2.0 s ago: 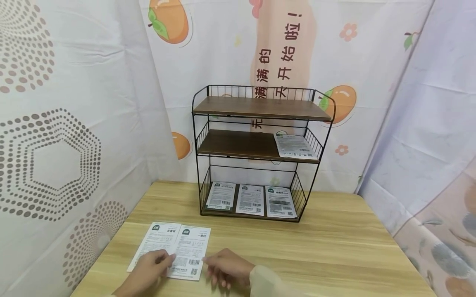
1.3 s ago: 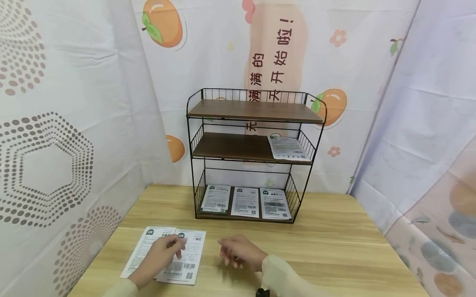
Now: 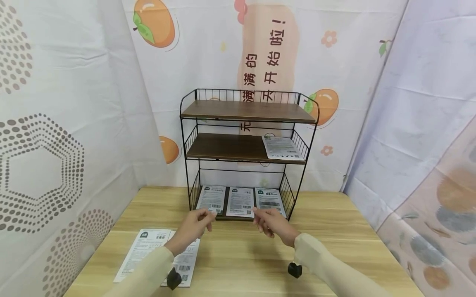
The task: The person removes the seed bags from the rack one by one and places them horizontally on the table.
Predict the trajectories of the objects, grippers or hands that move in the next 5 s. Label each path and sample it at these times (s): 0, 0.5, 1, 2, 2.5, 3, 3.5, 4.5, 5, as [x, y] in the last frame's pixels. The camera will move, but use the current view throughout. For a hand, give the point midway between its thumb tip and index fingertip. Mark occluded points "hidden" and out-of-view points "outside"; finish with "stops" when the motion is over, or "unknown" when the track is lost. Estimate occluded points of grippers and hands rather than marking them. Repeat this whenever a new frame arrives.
left hand: [218, 220] [225, 217] [236, 210] [270, 187] [283, 173] [289, 165] [281, 163] [277, 164] [273, 163]
right hand: [258, 219] [271, 209] [281, 201] [299, 183] [308, 172] [309, 165] [305, 163] [302, 161] [298, 160]

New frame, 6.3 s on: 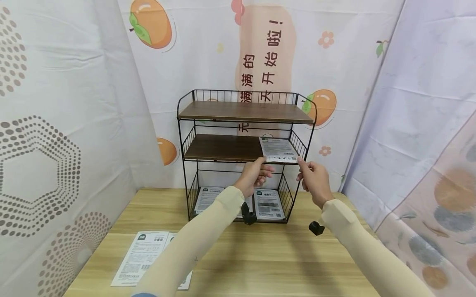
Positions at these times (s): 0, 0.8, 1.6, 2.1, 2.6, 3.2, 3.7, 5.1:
white seed bag with light green corner logo: [279, 150] [283, 153] [282, 158] [277, 161] [269, 170] [263, 177] [256, 184] [240, 204]
left hand: [274, 164] [277, 167] [274, 177] [268, 183] [258, 195] [252, 205] [245, 215] [229, 236]
right hand: [303, 165] [304, 170] [303, 180] [298, 187] [291, 199] [286, 208] [280, 216] [264, 234]

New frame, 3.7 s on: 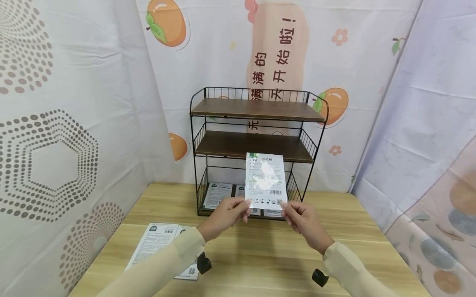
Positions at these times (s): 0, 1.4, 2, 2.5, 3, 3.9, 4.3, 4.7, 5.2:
white seed bag with light green corner logo: [266, 181] [250, 199] [244, 207] [240, 215] [234, 224] [229, 236] [227, 243] [224, 251] [225, 255]
left hand: [254, 210] [237, 230] [231, 237] [227, 245] [222, 254] [216, 266] [215, 273] [213, 281] [212, 286]
right hand: [289, 213] [272, 230] [265, 238] [261, 246] [255, 254] [249, 267] [247, 273] [244, 280] [243, 286]

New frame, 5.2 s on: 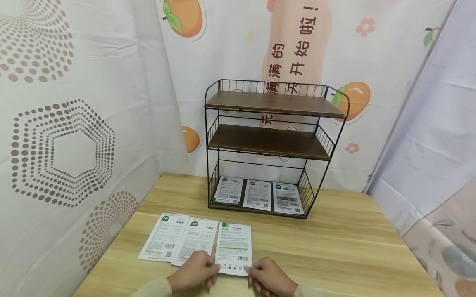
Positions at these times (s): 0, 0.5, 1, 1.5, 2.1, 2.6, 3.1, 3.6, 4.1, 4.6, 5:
left hand: [221, 278] [219, 281] [216, 282] [219, 252] [220, 214] [226, 209] [228, 209] [227, 211] [222, 212] stops
right hand: [253, 281] [251, 285] [251, 286] [253, 273] [247, 223] [240, 211] stops

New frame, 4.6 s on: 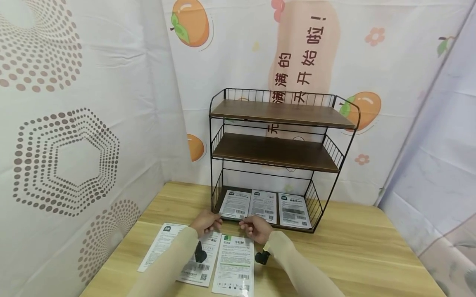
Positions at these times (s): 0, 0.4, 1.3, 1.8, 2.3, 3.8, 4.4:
white seed bag with dark green bottom stripe: [235, 205] [234, 206] [237, 207] [239, 211] [241, 215] [252, 228] [259, 236]
left hand: [225, 221] [226, 222] [229, 224] [231, 228] [233, 232] [243, 248] [250, 259]
right hand: [245, 223] [245, 223] [250, 225] [253, 231] [255, 234] [269, 253] [277, 264]

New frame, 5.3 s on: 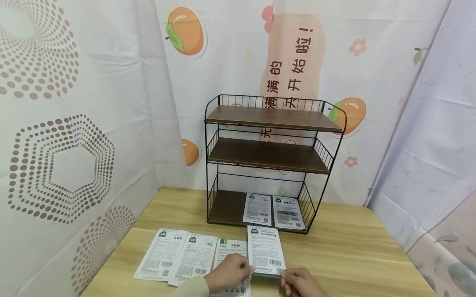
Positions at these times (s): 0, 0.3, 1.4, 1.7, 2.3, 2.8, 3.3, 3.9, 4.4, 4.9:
white seed bag with dark green bottom stripe: [266, 252] [268, 251] [270, 265] [271, 270] stops
left hand: [256, 276] [259, 277] [261, 292] [260, 296] outside [250, 264] [246, 236] [247, 228] stops
right hand: [286, 281] [288, 282] outside unknown

